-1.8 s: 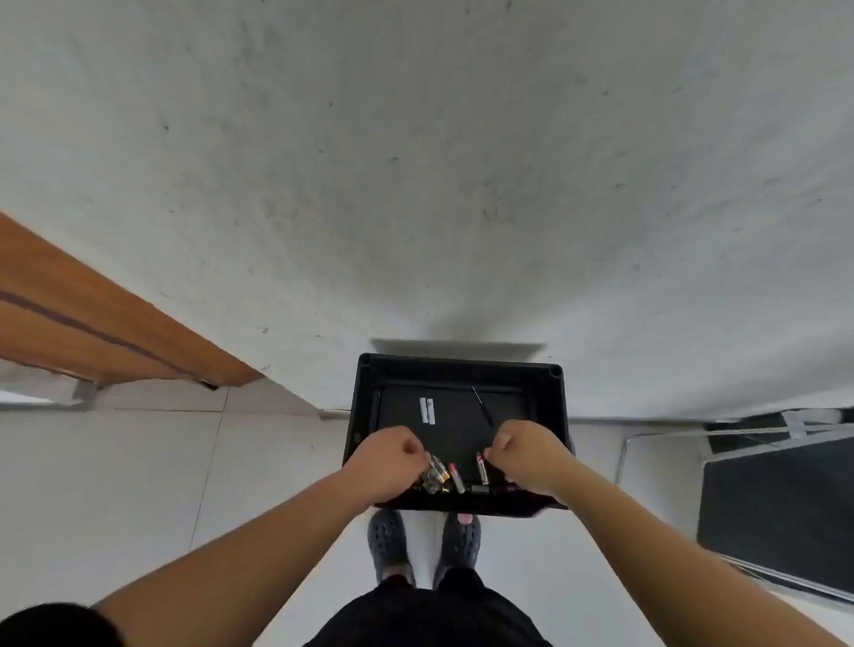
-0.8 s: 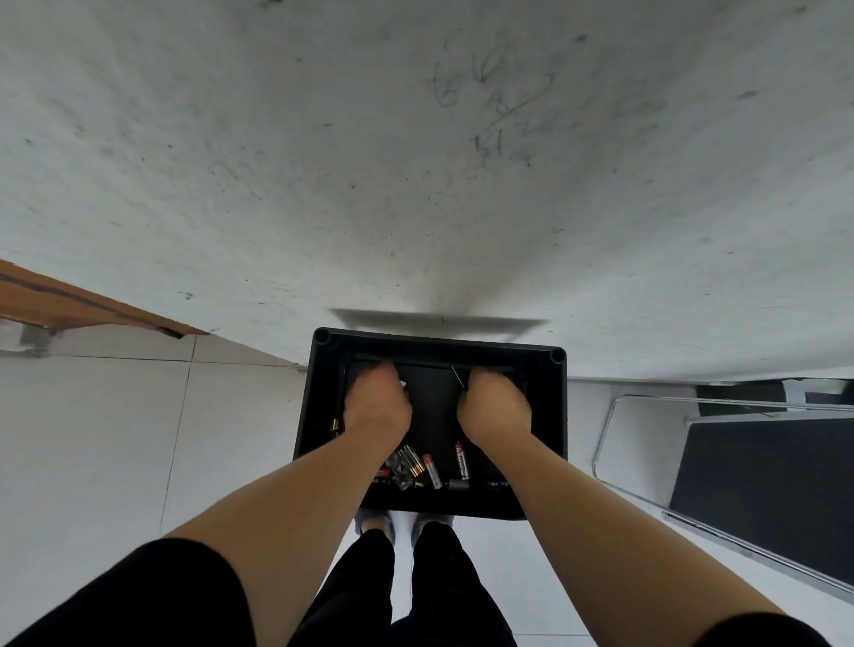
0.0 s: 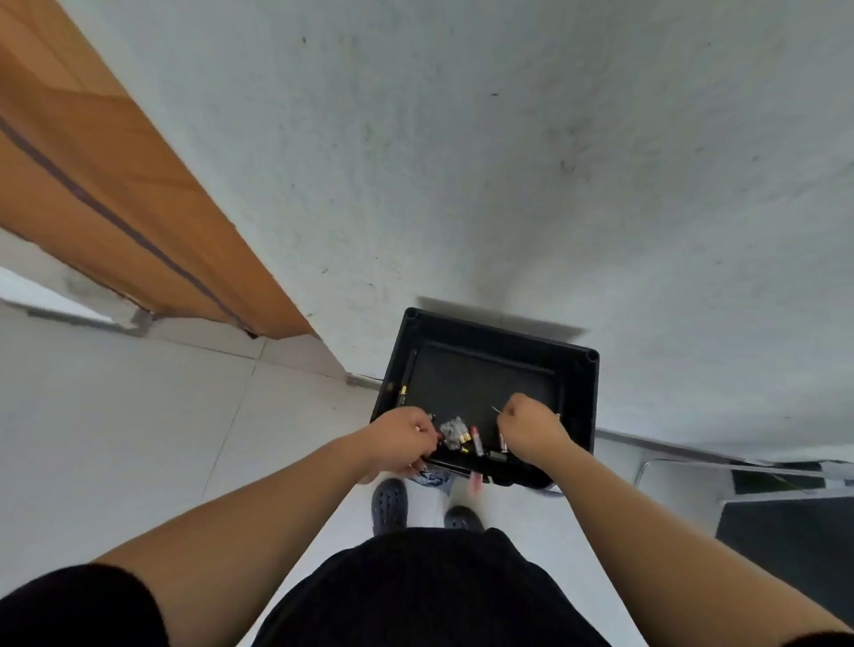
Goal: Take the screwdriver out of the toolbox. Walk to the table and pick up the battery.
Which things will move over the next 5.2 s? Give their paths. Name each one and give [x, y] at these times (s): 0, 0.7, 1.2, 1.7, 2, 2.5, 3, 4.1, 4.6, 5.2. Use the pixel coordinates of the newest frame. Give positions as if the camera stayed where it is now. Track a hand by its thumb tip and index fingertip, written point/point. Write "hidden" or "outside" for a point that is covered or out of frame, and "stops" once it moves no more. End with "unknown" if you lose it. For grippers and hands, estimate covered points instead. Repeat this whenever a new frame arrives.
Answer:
small black-handled screwdriver: [500, 412] [391, 524] hidden hidden hidden outside outside outside hidden hidden
left hand: [428, 442]/[436, 441] outside outside outside outside outside outside unknown
right hand: [504, 415]/[505, 423] [399, 539]/[405, 546] outside outside outside outside outside unknown

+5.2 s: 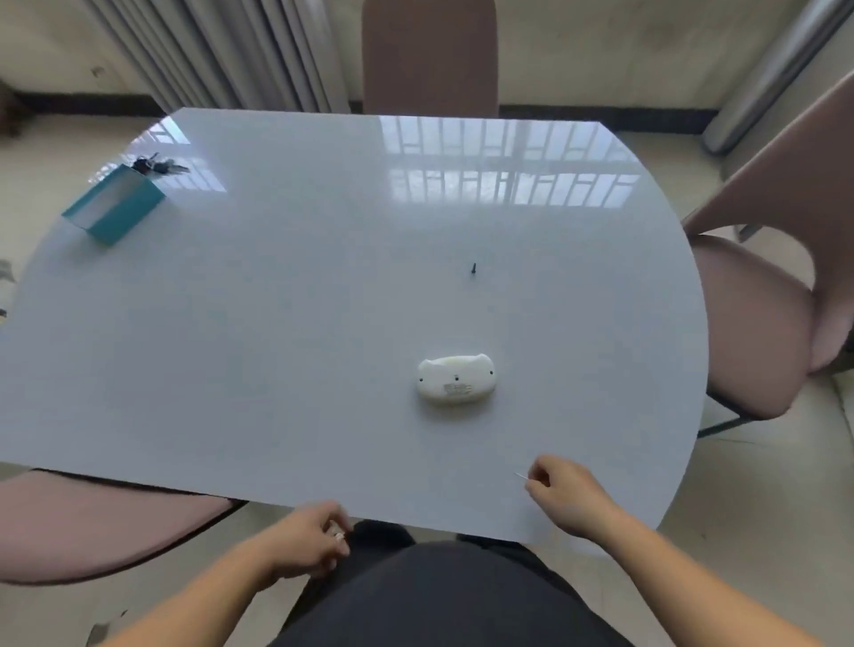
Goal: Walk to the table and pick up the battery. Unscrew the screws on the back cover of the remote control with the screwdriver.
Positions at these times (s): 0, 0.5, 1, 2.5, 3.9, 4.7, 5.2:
small black-handled screwdriver: [527, 479] [525, 383] [523, 385] [521, 384] [484, 359] [472, 369] [471, 369]
pair of white batteries: [335, 532] [435, 321] [462, 309] [457, 304] [447, 306] stops
left hand: [335, 553]/[341, 542] [437, 321]/[439, 321] [459, 309]/[462, 310] [456, 308]/[454, 295] [443, 399]/[440, 367] stops
right hand: [534, 482]/[534, 490] [528, 386]/[526, 393] [526, 385]/[525, 393] [524, 385]/[523, 392] [481, 358]/[476, 359] [469, 373]/[462, 369] [469, 373]/[461, 371]

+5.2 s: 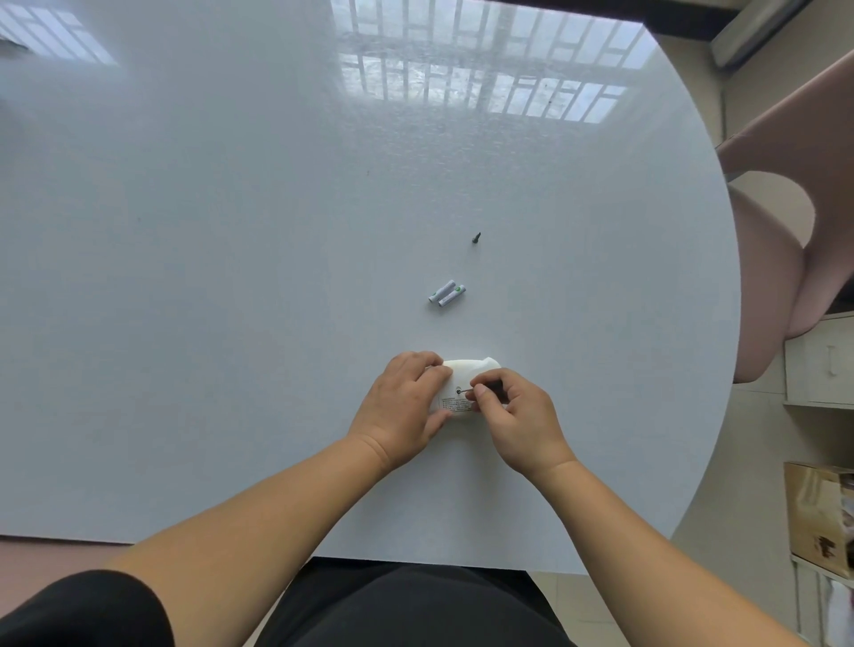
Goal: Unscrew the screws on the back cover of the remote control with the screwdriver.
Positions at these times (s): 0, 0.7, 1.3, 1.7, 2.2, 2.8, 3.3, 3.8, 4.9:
small black-handled screwdriver: [483, 388] hidden hidden hidden hidden hidden [478, 397] [530, 361] [527, 329]
right hand: [479, 391]/[470, 392] [469, 409]/[485, 414] [467, 385]/[477, 396] [465, 378]/[487, 398] [463, 382]/[484, 397] [464, 383]/[486, 401] [485, 397]/[494, 402] [528, 365]/[530, 367] [495, 371]/[495, 360]

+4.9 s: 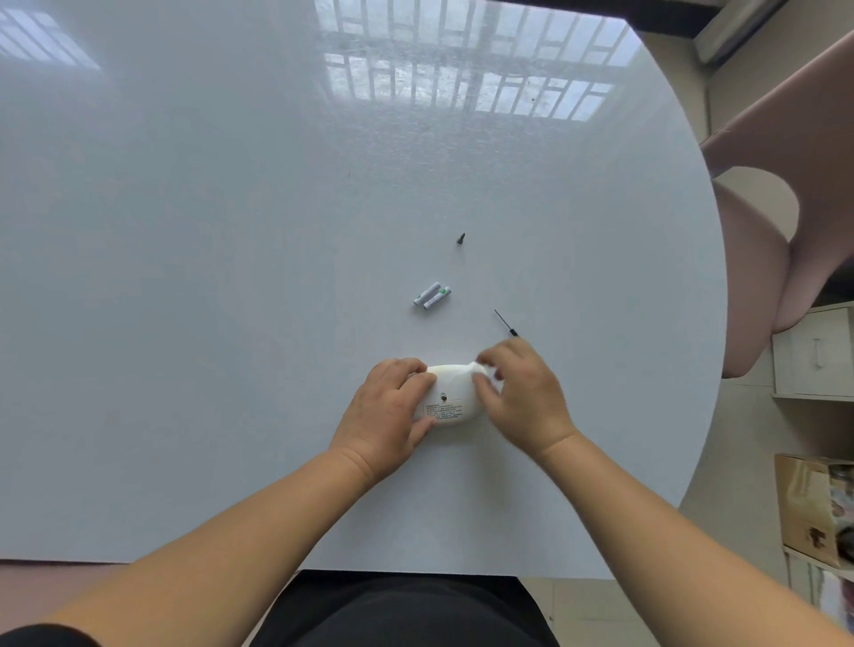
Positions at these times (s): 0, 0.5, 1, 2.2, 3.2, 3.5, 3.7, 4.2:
tiny silver screw: [443, 398] [444, 397] [444, 397] [518, 315] stops
right hand: [481, 375]/[481, 364] [452, 398]/[454, 402] [453, 397]/[457, 402] [543, 317]/[533, 324] [457, 410]/[458, 413] [457, 410]/[457, 415] [453, 396]/[451, 402] [447, 410]/[452, 403]

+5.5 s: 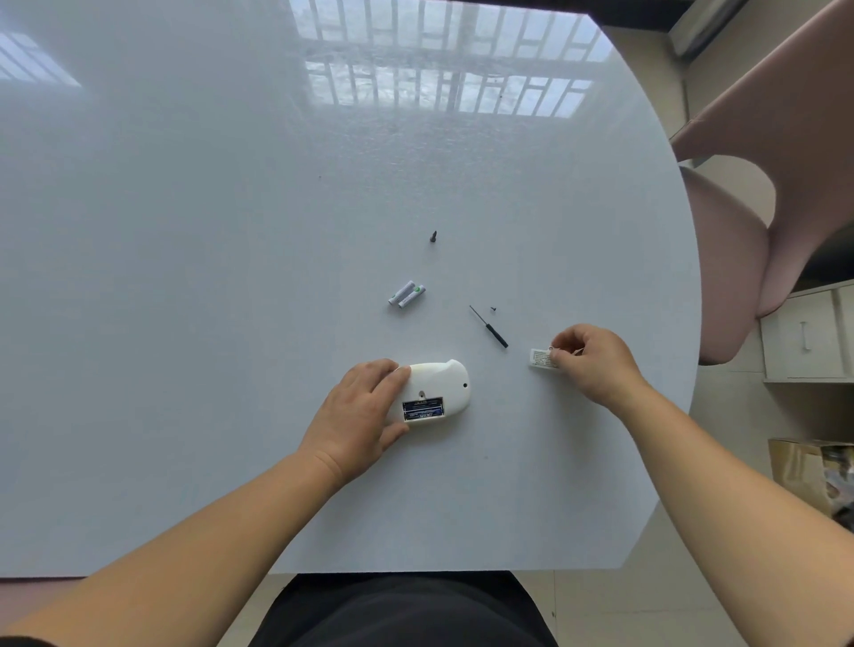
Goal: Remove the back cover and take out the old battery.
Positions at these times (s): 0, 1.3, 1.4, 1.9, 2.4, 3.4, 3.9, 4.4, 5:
dark blue battery: [423, 403] [423, 403] [423, 403] [423, 403] [420, 404] [414, 407] [415, 411] [559, 313] [547, 333]
right hand: [554, 352]/[551, 351] [415, 399]/[423, 400] [415, 399]/[423, 400] [427, 401]/[431, 408] [416, 398]/[428, 406] [419, 417]/[418, 412] [429, 417]/[423, 413] [567, 319]/[564, 319] [559, 339]/[557, 338]

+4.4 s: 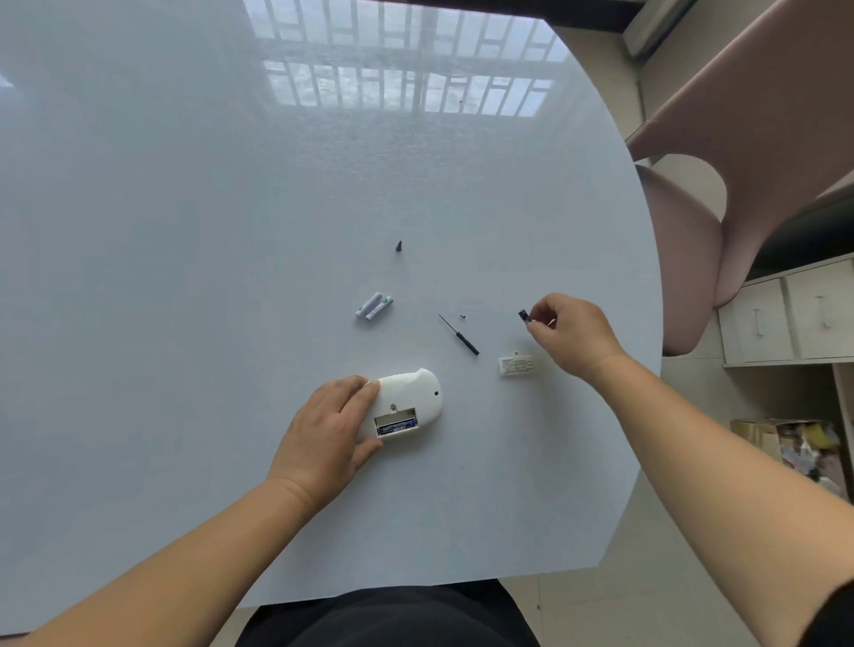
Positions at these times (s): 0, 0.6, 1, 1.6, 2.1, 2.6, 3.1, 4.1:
dark blue battery: [527, 317] [517, 338] stops
dark blue battery: [398, 427] [398, 427] [398, 427] [398, 427] [398, 427] [398, 426] [399, 427] [544, 318]
right hand: [534, 324]/[532, 324] [528, 344]/[526, 343] [527, 335]/[523, 339] [393, 455]/[400, 427] [398, 452]/[409, 422] [391, 448]/[410, 420] [401, 437]/[414, 428] [543, 325]/[542, 319]

